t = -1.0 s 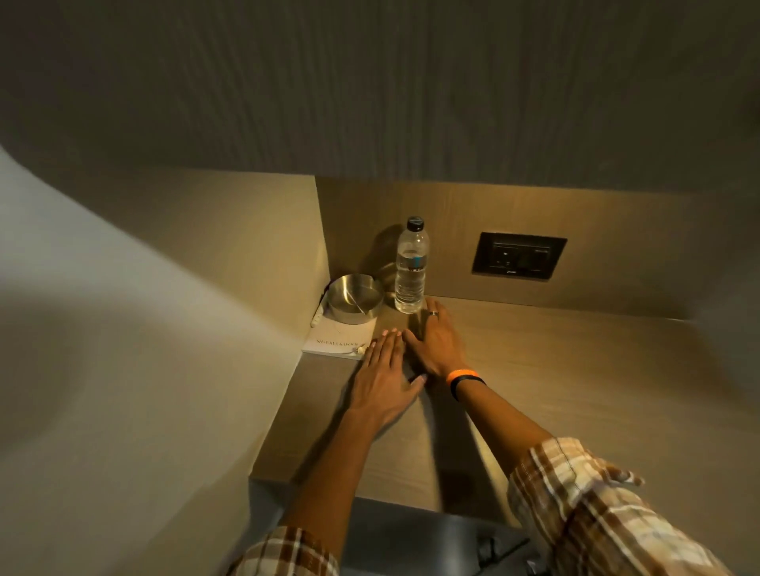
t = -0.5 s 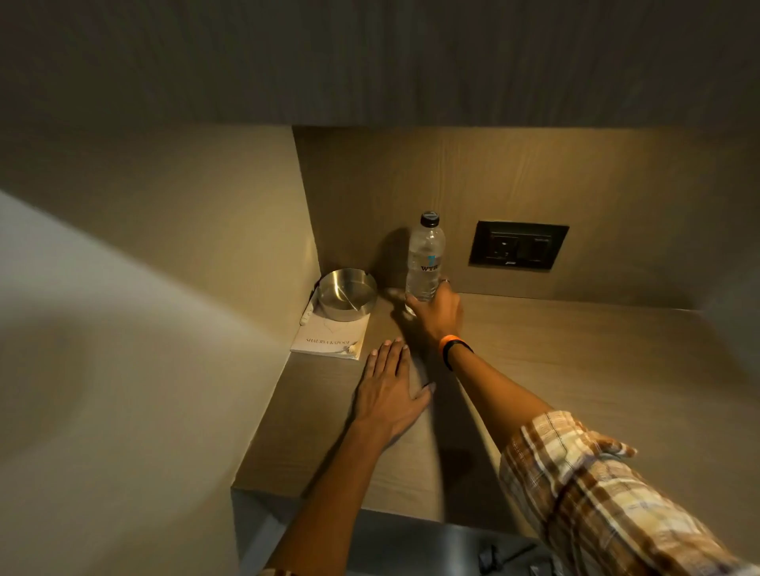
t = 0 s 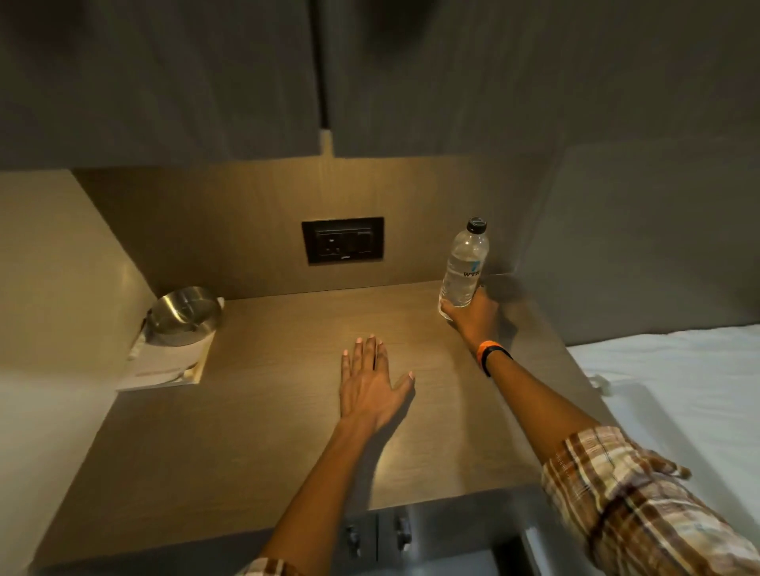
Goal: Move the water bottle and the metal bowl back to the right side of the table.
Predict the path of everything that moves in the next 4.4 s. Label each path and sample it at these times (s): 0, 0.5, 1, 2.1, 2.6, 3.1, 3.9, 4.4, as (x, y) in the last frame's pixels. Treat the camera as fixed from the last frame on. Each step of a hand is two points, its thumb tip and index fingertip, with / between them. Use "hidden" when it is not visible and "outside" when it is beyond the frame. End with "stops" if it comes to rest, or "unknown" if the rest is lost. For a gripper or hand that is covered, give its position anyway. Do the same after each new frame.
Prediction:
clear plastic water bottle: (463, 268) (475, 256) stops
round metal bowl: (183, 315) (183, 315) (183, 315) (360, 310) (371, 302) stops
white marker with blue cap: (139, 340) (139, 340) (139, 340) (139, 340) (139, 340) (139, 340) (216, 313) (279, 320)
left hand: (410, 370)/(377, 337) (428, 366)/(392, 332) (326, 396)/(293, 354) (318, 400)/(295, 353) (323, 395)/(299, 352) (205, 402)/(168, 360) (204, 401)/(171, 362) (272, 401)/(249, 357)
right hand: (440, 301)/(455, 296) (458, 296)/(466, 290) (338, 350)/(362, 313) (342, 341)/(362, 345) (356, 334)/(377, 325) (190, 340)/(203, 330) (226, 332)/(232, 328) (274, 339)/(284, 340)

